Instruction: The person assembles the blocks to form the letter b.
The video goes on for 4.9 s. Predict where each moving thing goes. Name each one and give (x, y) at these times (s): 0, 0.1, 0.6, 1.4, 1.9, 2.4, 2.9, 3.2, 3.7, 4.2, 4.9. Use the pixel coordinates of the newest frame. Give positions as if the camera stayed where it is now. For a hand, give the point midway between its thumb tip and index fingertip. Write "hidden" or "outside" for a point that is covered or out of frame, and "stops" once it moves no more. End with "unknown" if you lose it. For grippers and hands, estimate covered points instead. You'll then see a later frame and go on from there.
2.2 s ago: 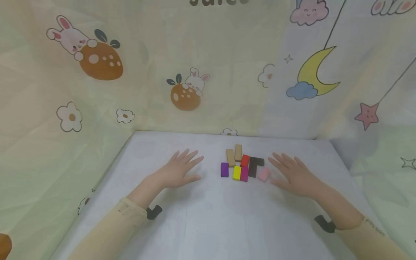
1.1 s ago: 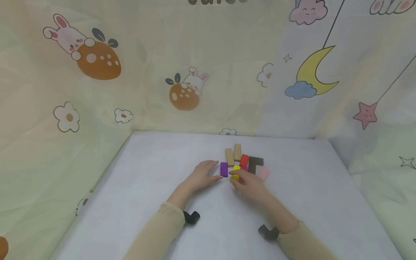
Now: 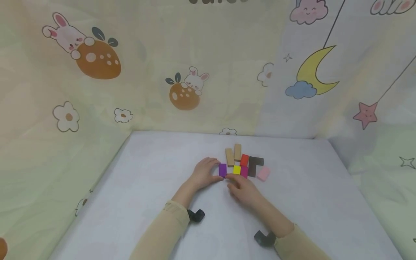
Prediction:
purple block: (223, 170) (222, 172) (220, 183) (218, 191) stops
yellow block: (237, 170) (237, 170) (237, 170) (237, 170) (237, 170) (231, 173) (228, 176) (227, 176) (227, 177) (227, 175) (220, 176)
left hand: (223, 172) (222, 173) (219, 184) (218, 194) stops
right hand: (228, 183) (228, 184) (226, 189) (222, 193) (226, 187) (231, 184) (231, 183) (231, 182) (230, 177) (229, 177) (221, 177)

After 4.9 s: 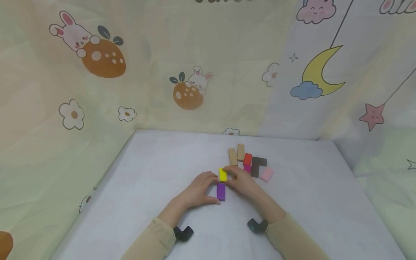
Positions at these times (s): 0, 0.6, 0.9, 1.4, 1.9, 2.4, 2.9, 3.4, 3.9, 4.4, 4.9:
right hand: (225, 177) (225, 176) (225, 176) (225, 177) (226, 176) (231, 169) (236, 167) (231, 168) (231, 161) stops

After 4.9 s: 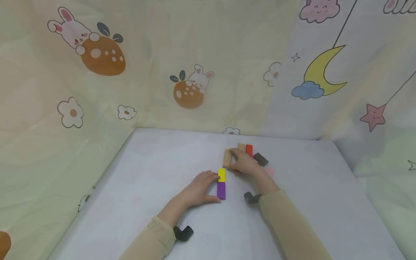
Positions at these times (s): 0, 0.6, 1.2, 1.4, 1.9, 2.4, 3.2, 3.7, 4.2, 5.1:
plain wooden block: (241, 147) (241, 147) (241, 147) (241, 147) (241, 147) (241, 147) (236, 153) (235, 154) (234, 154) (230, 153)
right hand: (229, 159) (225, 160) (225, 160) (225, 158) (225, 158) (239, 156) (237, 156) (238, 153) (236, 154) (232, 152)

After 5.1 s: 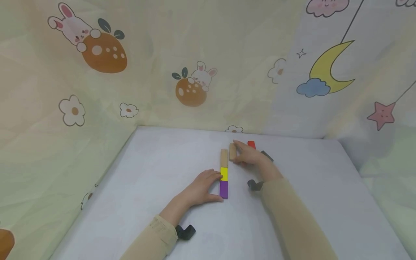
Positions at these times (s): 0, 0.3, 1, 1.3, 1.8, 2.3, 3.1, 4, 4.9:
plain wooden block: (233, 152) (232, 151) (232, 157) (232, 158) (232, 157) (233, 146) (226, 141) stops
right hand: (234, 151) (235, 149) (234, 157) (234, 157) (235, 157) (235, 145) (228, 141) stops

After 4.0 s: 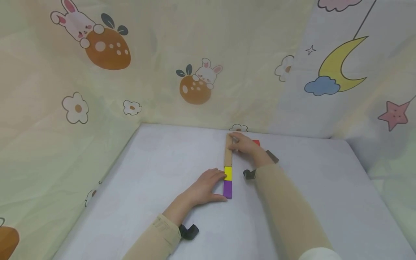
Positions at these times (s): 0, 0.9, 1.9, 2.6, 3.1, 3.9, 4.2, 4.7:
right hand: (230, 141) (231, 141) (231, 151) (241, 158) (259, 167) (261, 162) (260, 163) (262, 160)

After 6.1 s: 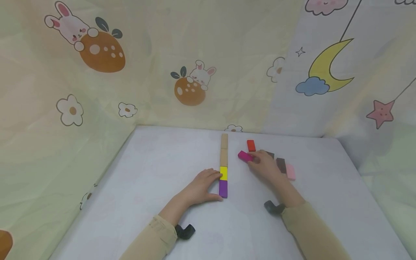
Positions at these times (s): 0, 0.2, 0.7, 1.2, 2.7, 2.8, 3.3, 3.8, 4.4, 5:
magenta block: (245, 157) (242, 155) (237, 155) stops
red block: (251, 145) (251, 145) (251, 145) (251, 145) (251, 145) (251, 145) (250, 144) (251, 153) stops
right hand: (251, 159) (248, 157) (242, 156) (240, 157) (240, 157) (240, 156) (251, 150) (253, 157) stops

